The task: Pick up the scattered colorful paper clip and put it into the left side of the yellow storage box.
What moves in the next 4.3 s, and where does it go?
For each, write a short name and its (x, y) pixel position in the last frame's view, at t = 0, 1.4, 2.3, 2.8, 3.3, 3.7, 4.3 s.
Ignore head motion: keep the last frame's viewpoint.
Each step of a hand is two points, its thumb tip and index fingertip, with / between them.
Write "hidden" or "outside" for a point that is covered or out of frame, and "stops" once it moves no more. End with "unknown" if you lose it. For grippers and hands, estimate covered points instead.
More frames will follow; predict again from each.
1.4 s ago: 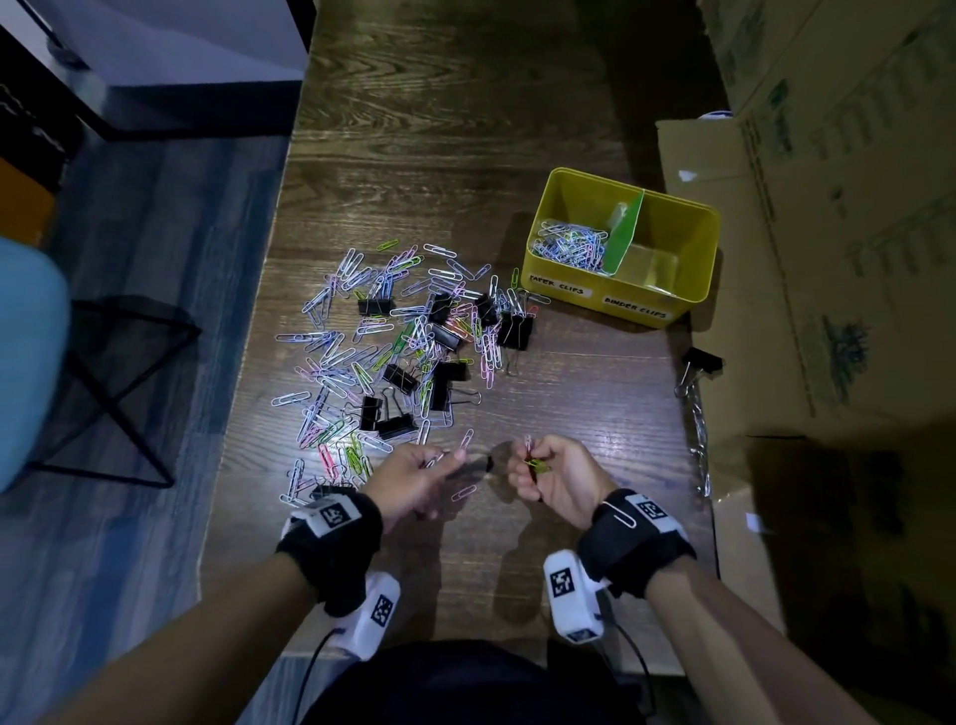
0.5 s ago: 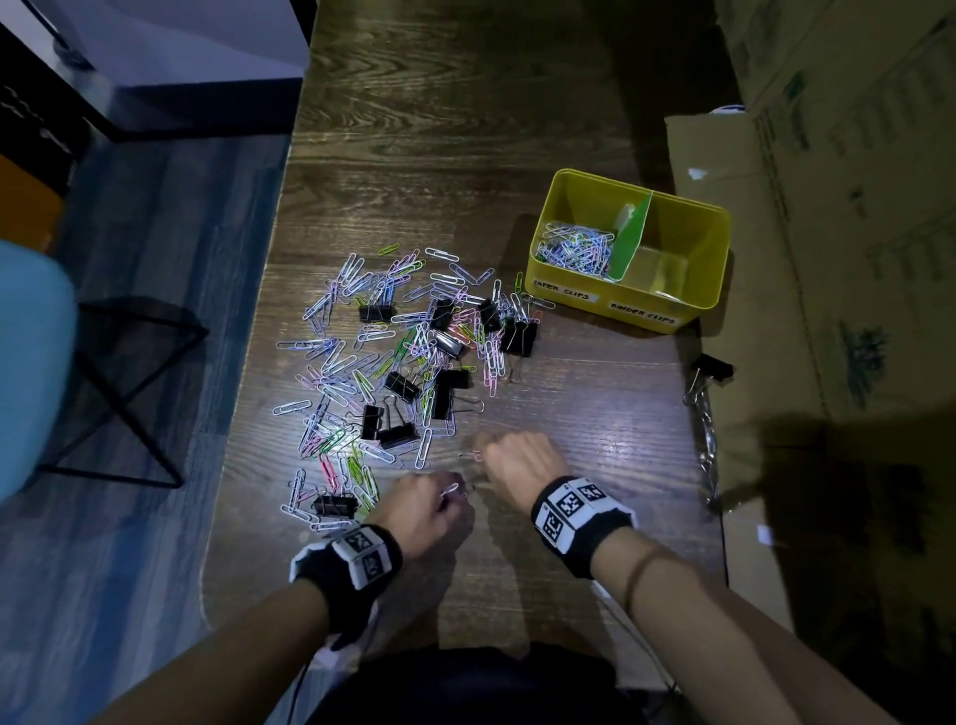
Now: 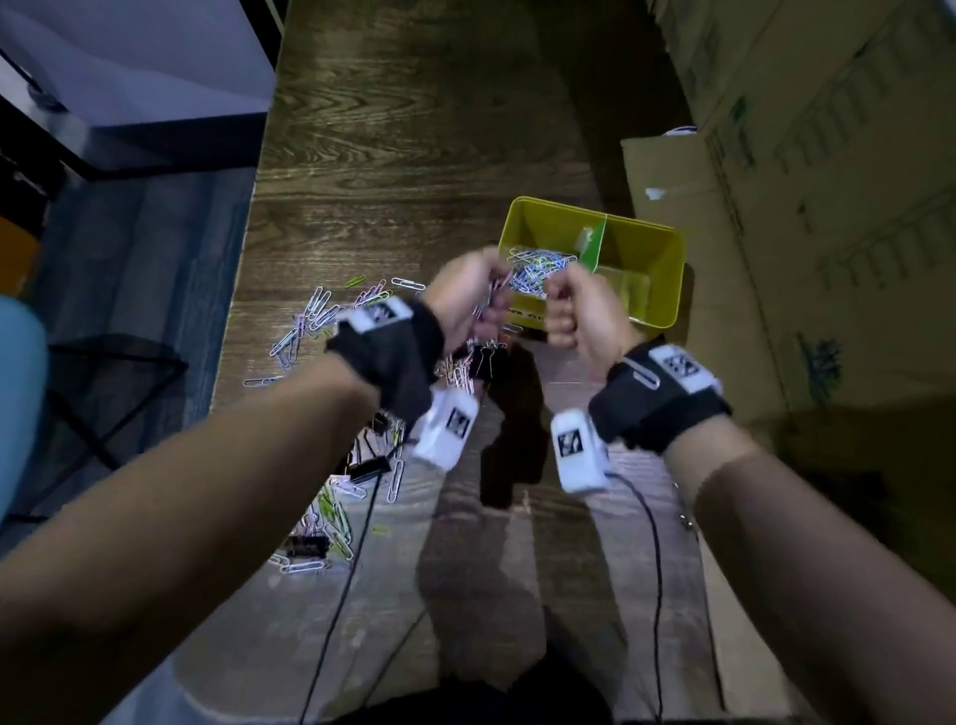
black binder clip: (306, 547) (314, 549) (272, 403) stops
bunch of colorful paper clips: hidden hidden (312, 521) (321, 532) (347, 540) (385, 540) (377, 530)
left hand: (507, 275)/(507, 282) (302, 556)/(315, 532) (275, 469)/(275, 437) (298, 536)/(295, 489) (322, 597)/(328, 509) (359, 550)/(376, 516) (333, 539)/(339, 534)
right hand: (552, 280)/(554, 292) (352, 569)/(339, 549) (358, 543)/(353, 484) (338, 565)/(347, 490) (359, 598)/(368, 496) (394, 552)/(385, 503) (423, 528)/(421, 506)

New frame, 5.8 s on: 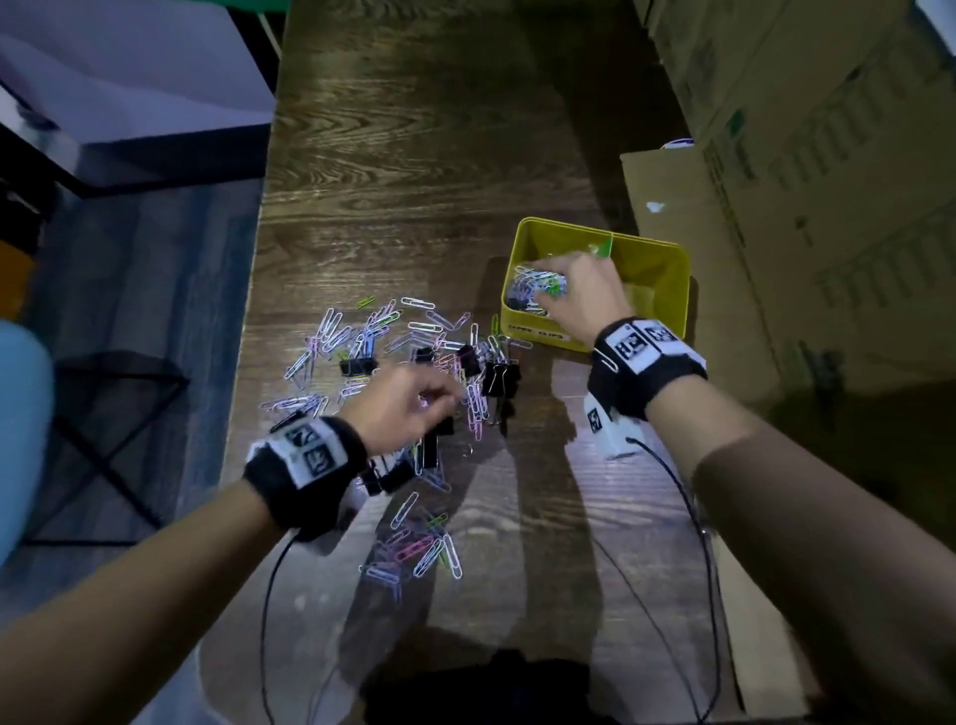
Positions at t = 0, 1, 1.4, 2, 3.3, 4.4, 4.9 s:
bunch of colorful paper clips: (411, 550) (419, 559) (422, 560) (418, 522) (546, 285) hidden hidden
left hand: (452, 404)/(465, 401) (406, 581)/(419, 533) (408, 551)/(414, 553) (393, 534)/(397, 540) (457, 420)/(467, 419) (416, 590)/(427, 576) (415, 554)/(434, 525)
right hand: (536, 293)/(534, 262) (434, 556)/(431, 525) (448, 559)/(443, 560) (452, 537)/(452, 525) (510, 352)/(512, 336) (454, 560)/(459, 534) (476, 557)/(466, 540)

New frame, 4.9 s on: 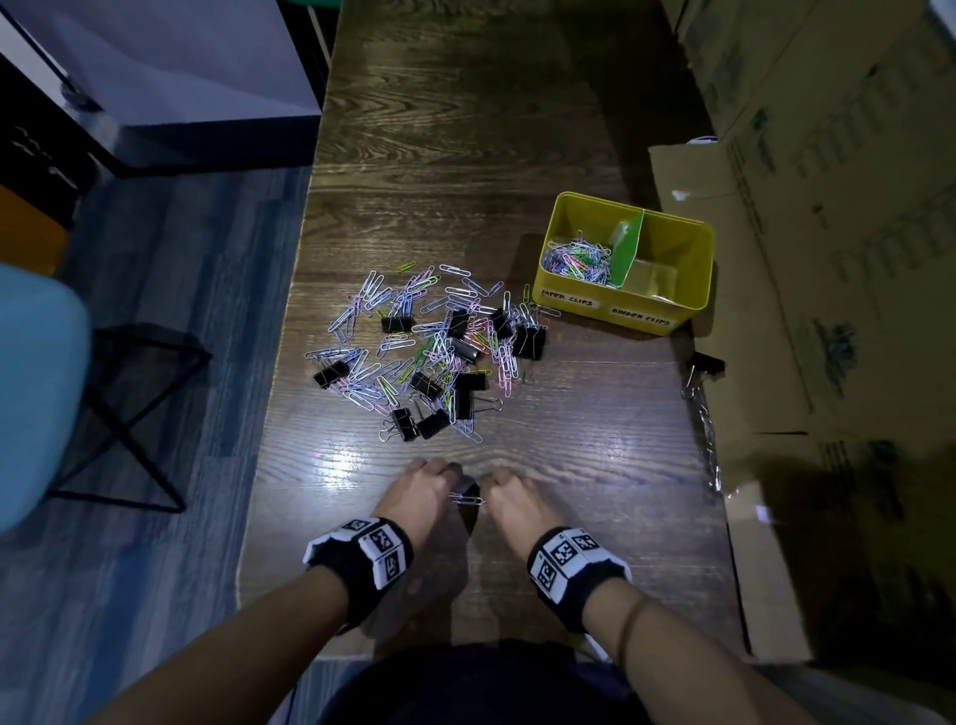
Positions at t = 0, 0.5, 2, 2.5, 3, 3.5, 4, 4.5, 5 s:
small bunch of paper clips: (468, 498) (467, 500) (429, 508) (422, 480) (466, 493) (599, 362) (601, 244) hidden hidden
left hand: (446, 494)/(464, 472) (443, 506)/(448, 510) (445, 507)/(434, 511) (434, 509)/(432, 501) (486, 508)/(471, 507) (503, 432)/(495, 456) (599, 225)/(600, 240) (393, 345)/(404, 343) (332, 378)/(334, 364)
right hand: (503, 500)/(493, 487) (510, 498)/(492, 478) (499, 502)/(478, 491) (501, 480)/(486, 480) (527, 432)/(544, 458) (594, 331)/(563, 342) (607, 182)/(595, 204) (485, 328)/(479, 330) (371, 447)/(367, 425)

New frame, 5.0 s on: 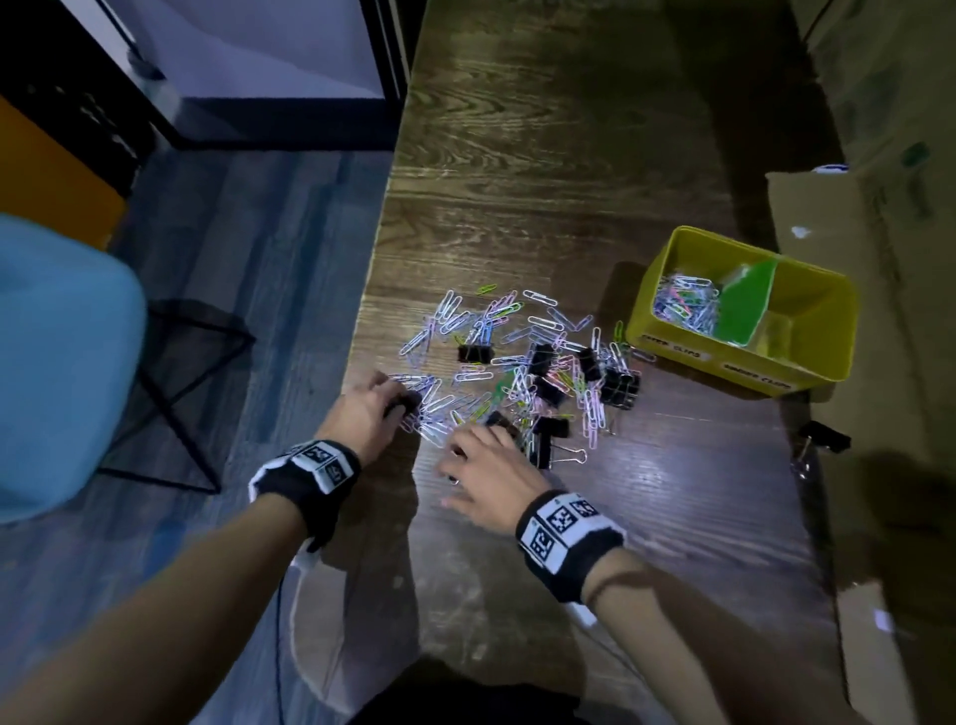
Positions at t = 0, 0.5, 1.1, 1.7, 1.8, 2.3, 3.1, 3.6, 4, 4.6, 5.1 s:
black binder clip: (406, 402) (417, 292) (431, 283) stops
black binder clip: (475, 354) (475, 354) (485, 370) hidden hidden hidden hidden hidden hidden hidden hidden
bunch of colorful paper clips: hidden (438, 419) (438, 419) (458, 434) (458, 450) (442, 456) (455, 467) (453, 457) (463, 428) (732, 280) (748, 266)
left hand: (403, 410)/(405, 393) (399, 281)/(413, 280) (448, 354)/(466, 325) (468, 412)/(478, 376) (461, 435)/(470, 398) (413, 446)/(400, 407) (450, 485)/(458, 458) (428, 451)/(438, 442) (423, 417)/(431, 411) (681, 260)/(689, 254) (692, 278)/(706, 270)
right hand: (445, 497)/(440, 468) (467, 489)/(476, 474) (490, 349)/(483, 352) (465, 485)/(488, 422) (481, 483)/(511, 435) (442, 500)/(473, 390) (481, 472)/(470, 446) (478, 459)/(476, 439) (493, 428)/(505, 401) (732, 309)/(760, 265) (731, 261)/(747, 245)

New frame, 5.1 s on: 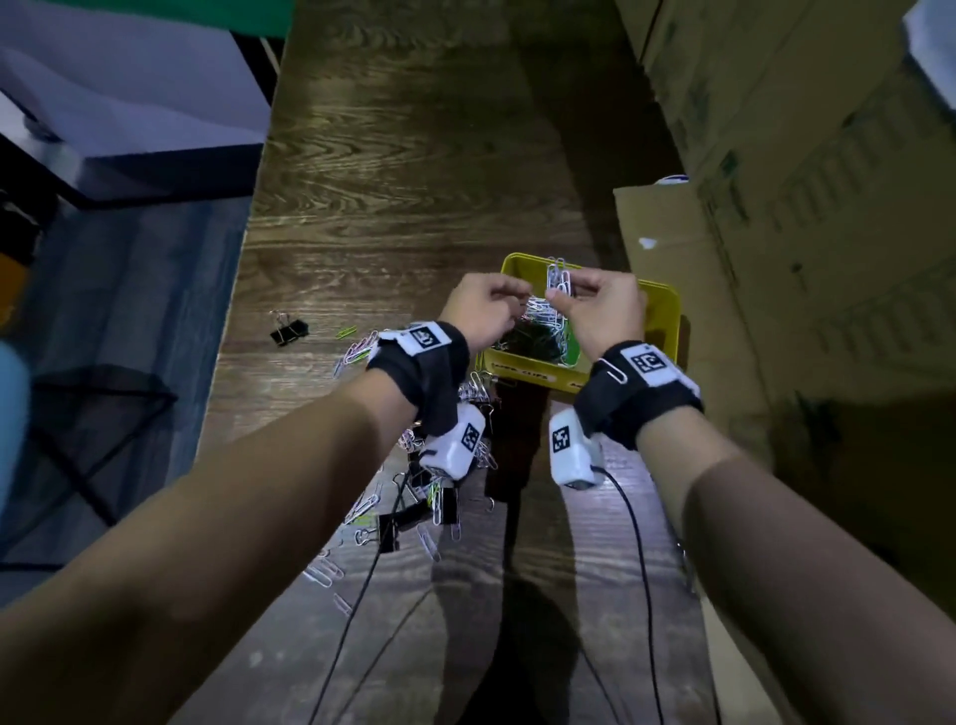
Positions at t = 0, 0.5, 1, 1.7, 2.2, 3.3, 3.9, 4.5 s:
bunch of colorful paper clips: (553, 292) (520, 327) hidden hidden hidden hidden hidden hidden
bunch of colorful paper clips: hidden (315, 542) (335, 550) (306, 562) (318, 582) (487, 310) (540, 319) (526, 327)
left hand: (517, 305)/(531, 295) (339, 401)/(359, 391) (328, 563)/(357, 520) (310, 600)/(304, 517) (307, 584)/(324, 562) (444, 311)/(446, 305) (470, 310)/(479, 306) (352, 497)/(376, 463)
right hand: (546, 286)/(564, 268) (418, 362)/(418, 333) (412, 580)/(405, 564) (315, 612)/(350, 506) (354, 576)/(347, 564) (513, 324)/(525, 310) (550, 318)/(543, 308) (378, 564)/(378, 541)

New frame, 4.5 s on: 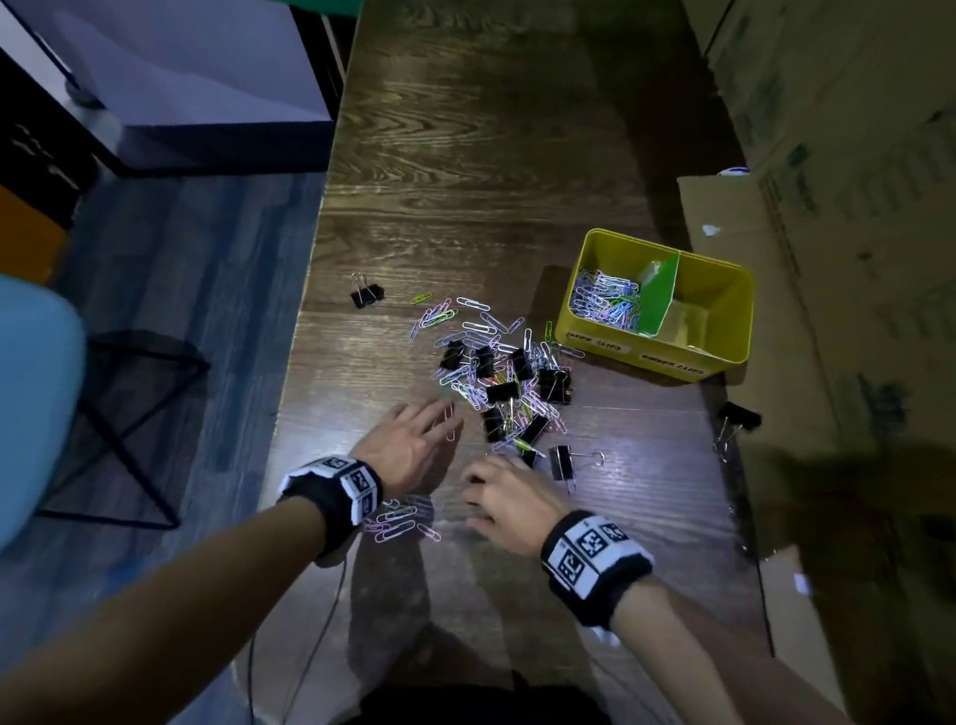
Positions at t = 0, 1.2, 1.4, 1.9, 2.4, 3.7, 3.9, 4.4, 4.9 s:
bunch of colorful paper clips: (400, 519) (401, 510) (400, 515) (405, 522) (409, 496) (607, 293) hidden hidden hidden
left hand: (431, 451)/(450, 422) (388, 490)/(438, 449) (388, 531)/(416, 482) (389, 523)/(405, 515) (390, 499)/(396, 476) (568, 300)/(586, 298) (484, 391)/(503, 392) (387, 552)/(408, 499) (407, 562)/(417, 520)
right hand: (466, 509)/(460, 491) (407, 530)/(435, 456) (405, 551)/(423, 483) (459, 516)/(440, 501) (441, 510)/(438, 502) (614, 273)/(619, 275) (568, 283)/(563, 278) (422, 565)/(436, 482) (433, 534)/(423, 521)

